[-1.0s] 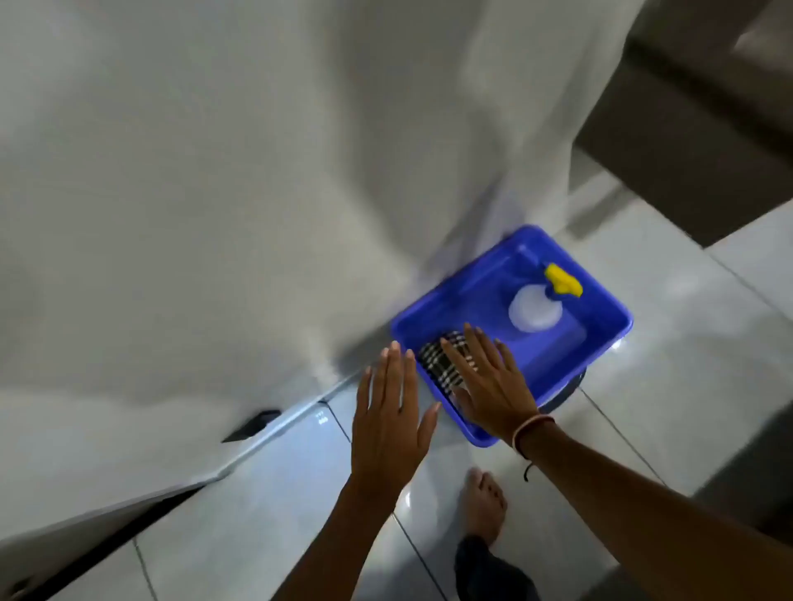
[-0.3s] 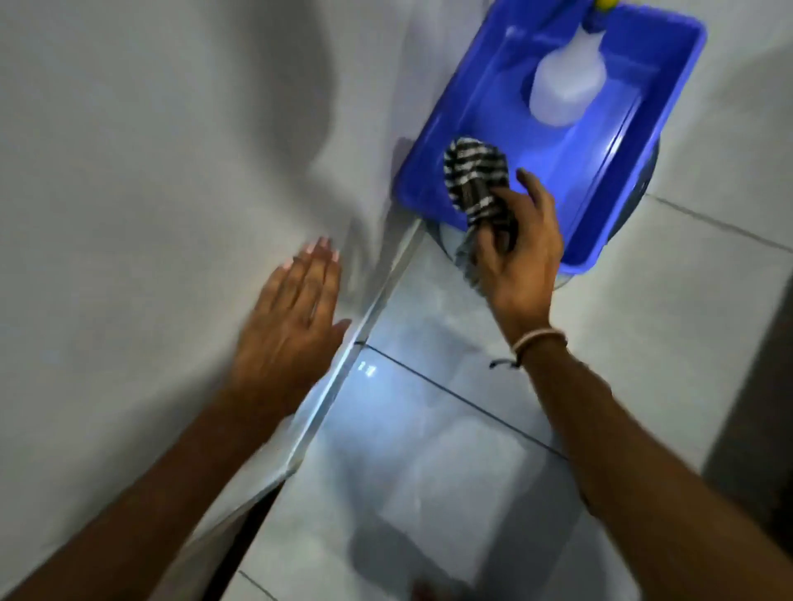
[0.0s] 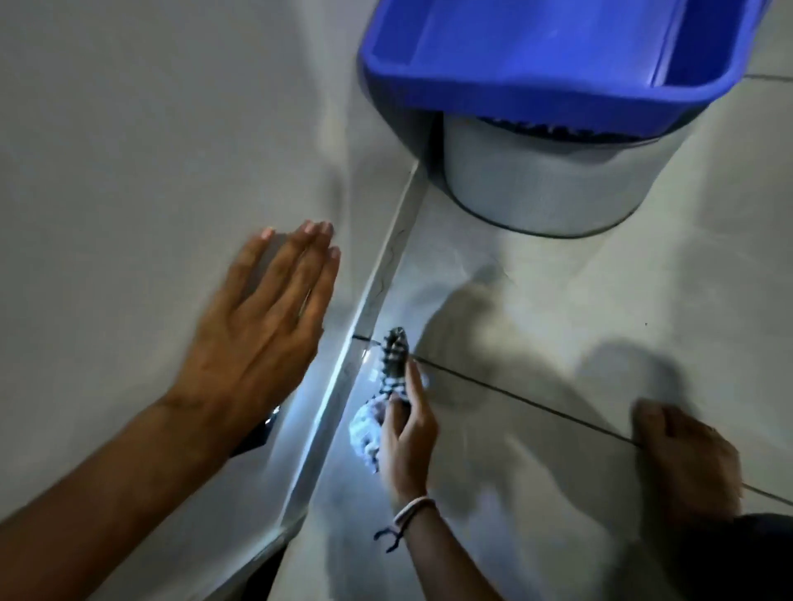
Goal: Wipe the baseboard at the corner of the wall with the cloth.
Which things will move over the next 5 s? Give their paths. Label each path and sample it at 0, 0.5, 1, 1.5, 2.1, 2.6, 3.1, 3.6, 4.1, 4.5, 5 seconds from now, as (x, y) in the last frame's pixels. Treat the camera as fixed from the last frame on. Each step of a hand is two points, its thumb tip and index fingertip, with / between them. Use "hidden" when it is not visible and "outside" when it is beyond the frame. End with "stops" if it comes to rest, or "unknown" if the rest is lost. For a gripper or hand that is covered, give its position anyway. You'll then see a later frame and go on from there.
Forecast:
black-and-white checkered cloth: (382, 403) (393, 260) (368, 331) (357, 354) (346, 383) (352, 381) (345, 398) (326, 451) (321, 458) (341, 408) (326, 471)
left hand: (306, 304)/(315, 234) (330, 268)/(348, 204) (329, 276)/(348, 221) (334, 290)/(360, 231) (321, 302)/(348, 242) (249, 442)/(224, 400) (254, 470)/(210, 441) (246, 465)/(190, 447) (242, 407)/(220, 380) (261, 395)/(230, 373) (273, 408)/(224, 371)
right hand: (400, 396)/(410, 358) (400, 238)/(415, 220) (371, 301)/(390, 276) (360, 330)/(384, 301) (349, 363)/(372, 332) (357, 362)/(372, 334) (344, 369)/(368, 341) (316, 428)/(348, 390) (315, 443)/(333, 411) (329, 402)/(340, 390) (339, 427)/(320, 419)

